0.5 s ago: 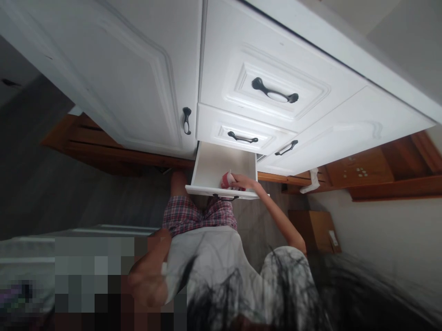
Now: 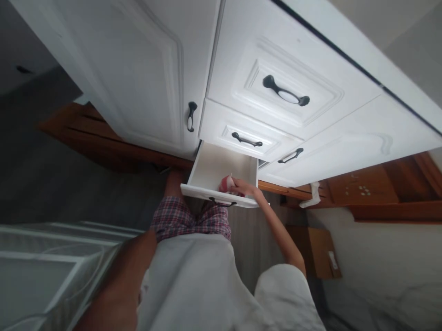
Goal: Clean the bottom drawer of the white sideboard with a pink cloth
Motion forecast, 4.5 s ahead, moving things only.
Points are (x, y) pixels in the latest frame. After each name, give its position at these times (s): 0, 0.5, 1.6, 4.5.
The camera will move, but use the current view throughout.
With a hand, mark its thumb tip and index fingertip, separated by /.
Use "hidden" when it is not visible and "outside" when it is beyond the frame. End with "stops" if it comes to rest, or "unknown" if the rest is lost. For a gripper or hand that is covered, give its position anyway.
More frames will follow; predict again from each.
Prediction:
right hand: (231, 191)/(231, 189) (232, 192)/(231, 189) (237, 183)/(234, 176) (236, 190)/(232, 186)

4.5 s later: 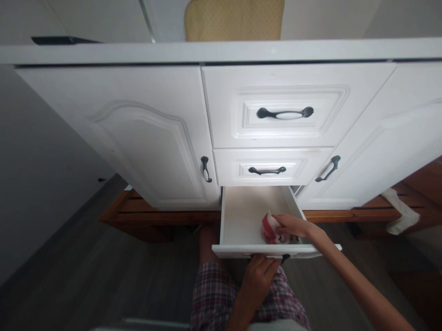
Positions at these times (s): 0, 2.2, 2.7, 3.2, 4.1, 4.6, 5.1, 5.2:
pink and white cloth: (272, 230) (272, 205) (231, 194) (230, 237) (287, 225) (270, 217) (252, 209) (246, 206)
right hand: (279, 232)/(272, 228) (274, 206)/(273, 203) (226, 196)/(227, 192) (228, 246)/(224, 232) (294, 222)/(290, 224) unknown

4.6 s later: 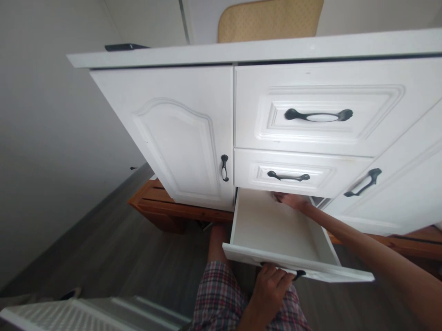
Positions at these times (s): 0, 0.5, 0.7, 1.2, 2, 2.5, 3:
pink and white cloth: (286, 226) (268, 213) (261, 209) (380, 257) (269, 204) (256, 202) hidden
white bottom drawer with black handle: (282, 245) (281, 245) (282, 242) (277, 216) (281, 206) stops
left hand: (291, 281)/(295, 276) (291, 282)/(294, 277) (290, 279)/(293, 273) (284, 234)/(287, 230) unknown

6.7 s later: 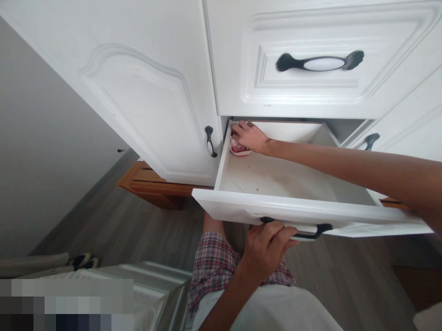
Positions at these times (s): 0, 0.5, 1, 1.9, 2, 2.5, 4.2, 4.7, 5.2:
pink and white cloth: (239, 146) (238, 144) (236, 166) (261, 147) (262, 145) (265, 157) hidden (307, 197) (299, 194)
white middle drawer with black handle: (294, 192) (297, 192) (295, 190) (289, 190) (290, 190) (296, 192) (285, 195) (282, 189) (286, 187)
left hand: (299, 244)/(294, 231) (297, 244)/(295, 231) (297, 242)/(295, 231) (297, 243)/(295, 232) (297, 242)/(295, 231) (291, 235)/(292, 231) (292, 240)/(291, 229) (291, 240)/(292, 230) (295, 242)/(295, 231)
right hand: (236, 139)/(234, 136) (240, 151)/(233, 141) (239, 171)/(238, 171) (265, 149)/(257, 148) (265, 148)/(258, 146) (267, 163)/(262, 158) unknown

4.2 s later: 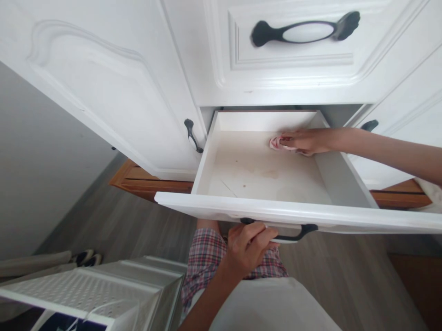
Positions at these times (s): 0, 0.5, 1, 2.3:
pink and white cloth: hidden (297, 192) (286, 191) (221, 128)

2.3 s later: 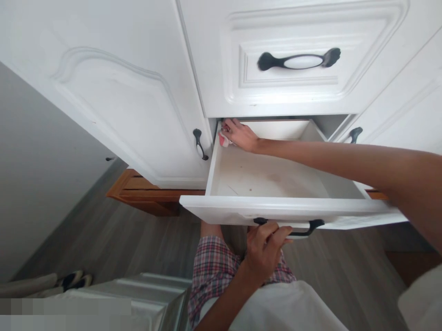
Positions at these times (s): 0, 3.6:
white middle drawer with black handle: (285, 191) (276, 190)

